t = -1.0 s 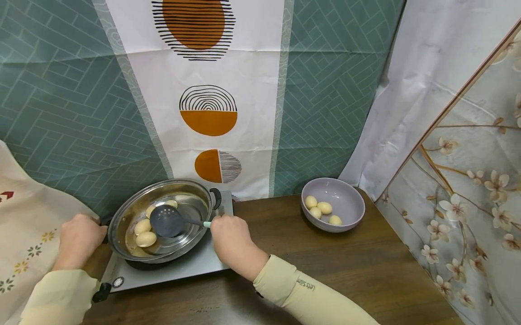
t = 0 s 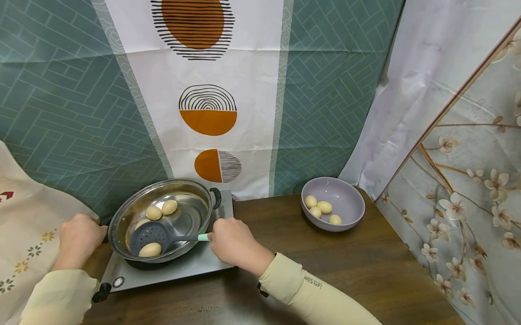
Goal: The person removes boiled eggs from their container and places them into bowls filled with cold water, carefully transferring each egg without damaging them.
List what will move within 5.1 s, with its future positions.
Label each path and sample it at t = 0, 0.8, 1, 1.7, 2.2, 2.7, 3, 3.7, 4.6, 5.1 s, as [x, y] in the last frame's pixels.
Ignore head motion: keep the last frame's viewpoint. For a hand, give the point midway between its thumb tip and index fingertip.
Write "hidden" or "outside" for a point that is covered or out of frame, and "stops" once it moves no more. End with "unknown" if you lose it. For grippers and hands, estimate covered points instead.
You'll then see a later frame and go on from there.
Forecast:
grey slotted spoon with mint handle: [171, 238] [182, 224] [188, 222] [215, 203] [226, 194] [242, 187] [265, 183] [313, 181] [348, 196] [350, 200]
pale boiled egg: [150, 250] [160, 233] [165, 229] [191, 207] [202, 197] [219, 188] [244, 182] [291, 175] [326, 191] [330, 197]
right hand: [209, 243] [224, 229] [229, 228] [255, 213] [267, 208] [284, 204] [308, 204] [353, 201] [383, 218] [385, 222]

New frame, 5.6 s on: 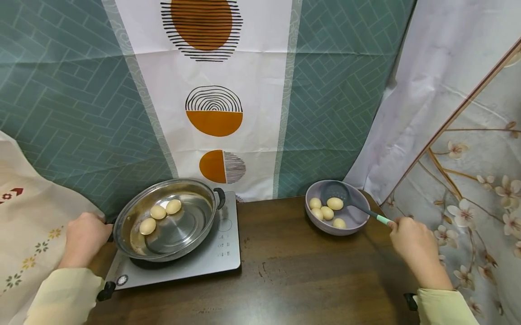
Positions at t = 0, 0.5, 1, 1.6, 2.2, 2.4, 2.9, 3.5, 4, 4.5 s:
grey slotted spoon with mint handle: [354, 204] [355, 198] [354, 186] [339, 186] [306, 178] [290, 176] [254, 175] [217, 186] [190, 210] [183, 217]
pale boiled egg: [335, 204] [330, 201] [326, 197] stops
right hand: [391, 229] [393, 224] [392, 213] [378, 209] [345, 201] [331, 198] [294, 192] [256, 202] [226, 220] [215, 228]

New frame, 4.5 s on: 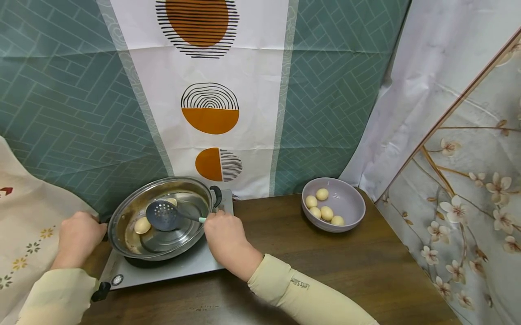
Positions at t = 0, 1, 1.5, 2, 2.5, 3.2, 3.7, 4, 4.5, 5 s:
grey slotted spoon with mint handle: [179, 216] [167, 231] [174, 237] [181, 227] [201, 210] [232, 193] [267, 182] [287, 182] [315, 185] [339, 192]
pale boiled egg: [142, 225] [147, 247] [147, 248] [158, 237] [177, 217] [210, 196] [246, 182] [267, 180] [296, 180] [320, 186]
right hand: [212, 226] [202, 246] [211, 239] [223, 230] [241, 219] [274, 204] [311, 200] [329, 200] [356, 207] [379, 216]

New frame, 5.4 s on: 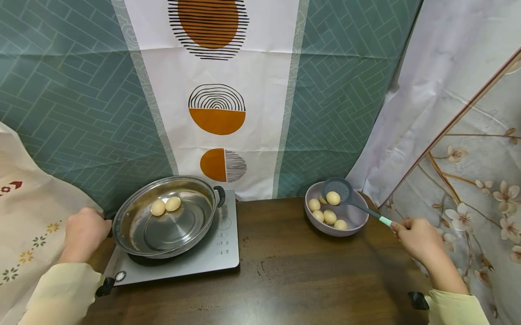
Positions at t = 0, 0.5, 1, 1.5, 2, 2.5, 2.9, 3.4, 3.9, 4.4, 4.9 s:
grey slotted spoon with mint handle: [354, 203] [355, 209] [357, 211] [358, 203] [358, 195] [334, 195] [297, 186] [243, 175] [217, 184] [208, 187] [207, 191]
pale boiled egg: [333, 198] [333, 206] [335, 209] [328, 209] stops
right hand: [391, 228] [393, 231] [396, 234] [398, 231] [398, 224] [375, 214] [337, 204] [279, 191] [251, 199] [236, 202] [230, 205]

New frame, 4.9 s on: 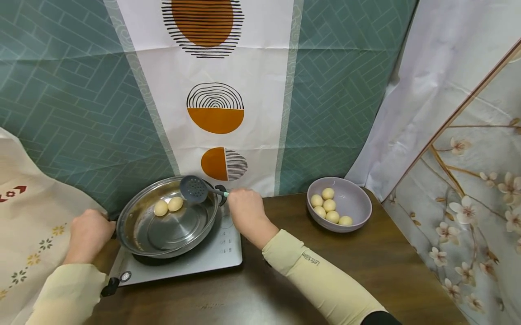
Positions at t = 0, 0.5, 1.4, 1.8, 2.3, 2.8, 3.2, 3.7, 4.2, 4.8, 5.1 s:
grey slotted spoon with mint handle: [208, 190] [202, 194] [188, 217] [185, 225] [184, 230] [185, 227] [195, 215] [202, 212] [220, 199] [260, 180] [282, 174]
pale boiled egg: [175, 204] [173, 207] [163, 236] [160, 245] [157, 247] [155, 239] [166, 223] [173, 218] [189, 204] [233, 180] [256, 171]
right hand: [232, 204] [226, 207] [222, 224] [218, 226] [220, 229] [225, 227] [234, 216] [242, 214] [261, 207] [302, 196] [324, 192]

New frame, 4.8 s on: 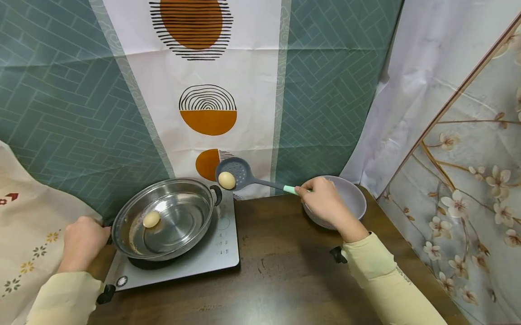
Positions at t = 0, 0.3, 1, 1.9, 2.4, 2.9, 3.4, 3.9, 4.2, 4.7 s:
grey slotted spoon with mint handle: [254, 181] [276, 173] [328, 179] [360, 194] [360, 197] [361, 195] [361, 191] [357, 191] [355, 191] [352, 190]
pale boiled egg: [227, 181] [249, 172] [302, 172] [334, 189] [336, 196] [341, 206] stops
right hand: [295, 195] [317, 190] [368, 200] [396, 218] [398, 223] [399, 223] [399, 219] [397, 219] [394, 218] [392, 217]

